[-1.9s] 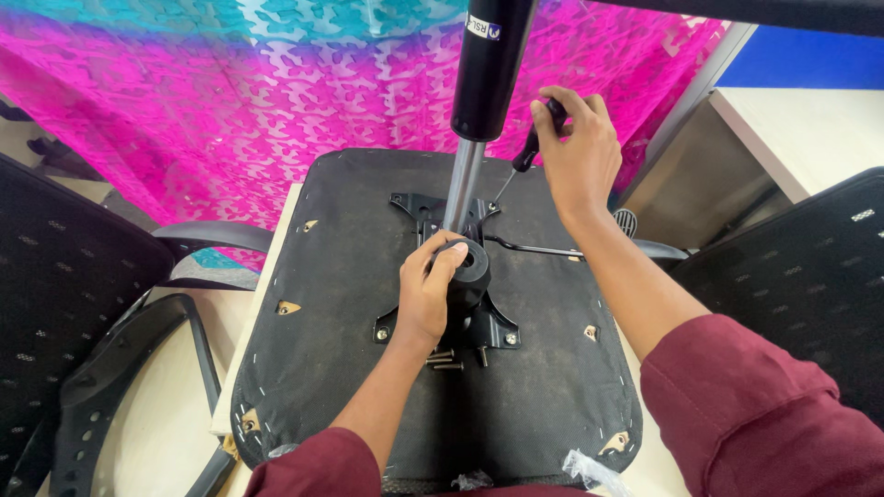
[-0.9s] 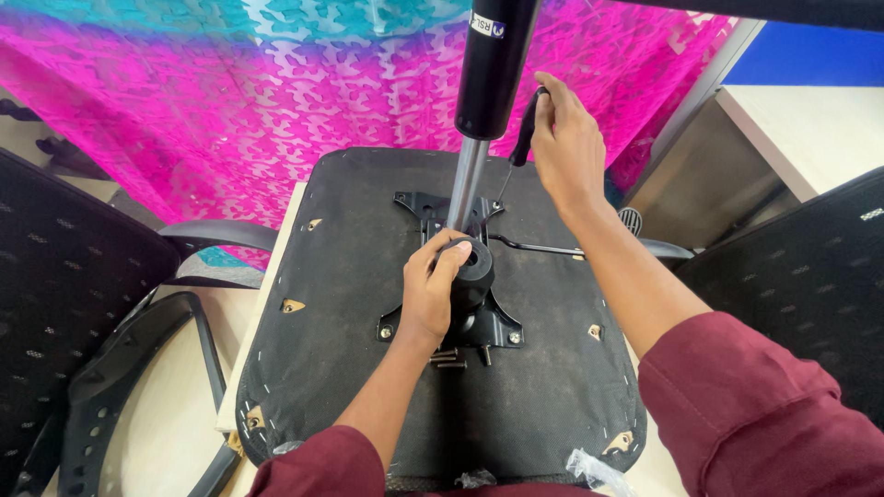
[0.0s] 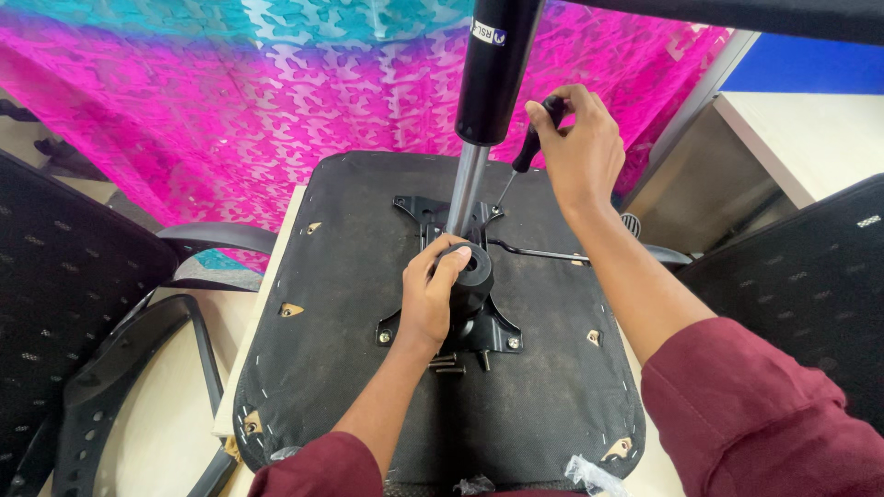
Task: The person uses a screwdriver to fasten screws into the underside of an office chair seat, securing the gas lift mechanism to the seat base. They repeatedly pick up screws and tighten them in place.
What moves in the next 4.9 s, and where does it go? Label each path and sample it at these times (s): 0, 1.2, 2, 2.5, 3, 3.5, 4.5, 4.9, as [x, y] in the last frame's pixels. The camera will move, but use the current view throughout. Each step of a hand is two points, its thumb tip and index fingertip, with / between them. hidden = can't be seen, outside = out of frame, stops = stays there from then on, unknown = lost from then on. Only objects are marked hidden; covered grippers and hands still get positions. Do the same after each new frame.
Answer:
black-handled screwdriver: [528, 152] [546, 171] [426, 227] [424, 243] stops
silver screw: hidden [402, 377] [371, 287] [379, 184] [380, 201] [400, 195] stops
left hand: [463, 252]/[472, 263] [416, 257]/[421, 260] [363, 294]/[357, 285] [374, 175]/[373, 172] [376, 198]/[377, 193] [396, 192]/[398, 187] [407, 190]/[395, 180] [402, 191]/[405, 176]
right hand: [527, 108]/[555, 104] [546, 115]/[585, 129] [430, 177]/[450, 180] [415, 189]/[438, 193] stops

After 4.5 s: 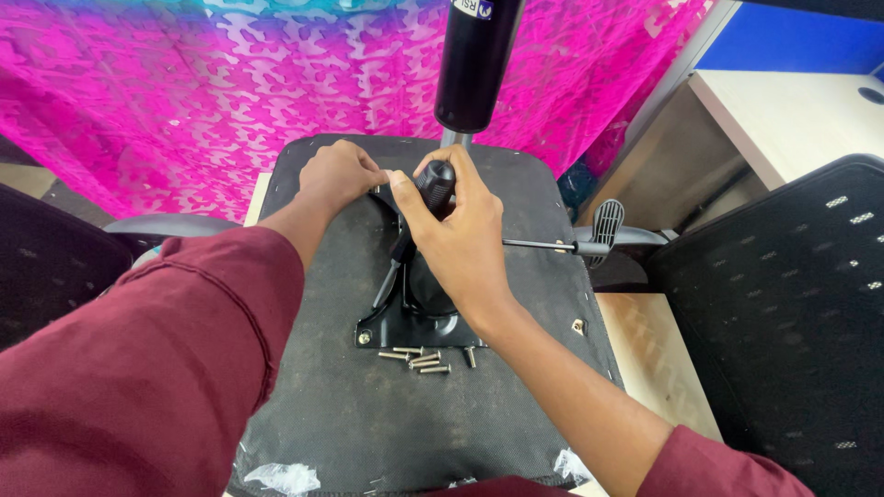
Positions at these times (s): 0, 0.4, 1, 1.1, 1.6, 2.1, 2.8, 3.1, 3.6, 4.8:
black-handled screwdriver: [407, 235] [407, 236] [409, 234] [408, 234] [415, 210] [404, 210] [336, 107] [347, 107] [357, 106] [374, 104]
left hand: [383, 177]/[370, 166] [377, 178]/[380, 162] [379, 170]/[383, 157] [387, 151]/[389, 139] [410, 205]/[401, 169] [419, 225]/[414, 170] [341, 89]/[293, 24] [348, 87]/[308, 23] [362, 92]/[330, 21] [379, 32]/[375, 6]
right hand: [396, 176]/[423, 183] [397, 176]/[424, 183] [397, 176]/[424, 184] [396, 171]/[423, 181] [400, 169]/[421, 171] [400, 174]/[431, 166] [404, 226]/[420, 244] [408, 226]/[418, 246] stops

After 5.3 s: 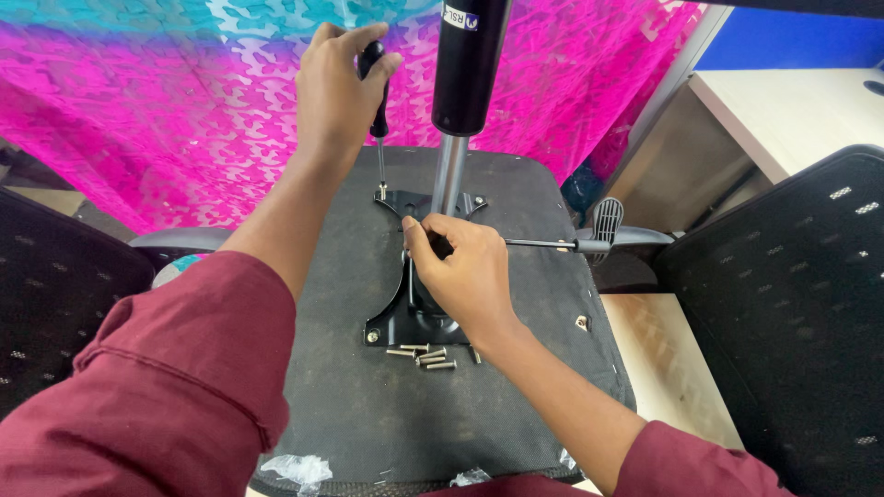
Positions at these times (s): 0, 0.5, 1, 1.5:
left hand: [392, 63]/[375, 29] [385, 48]/[380, 15] [374, 52]/[370, 25] [371, 63]/[357, 32]

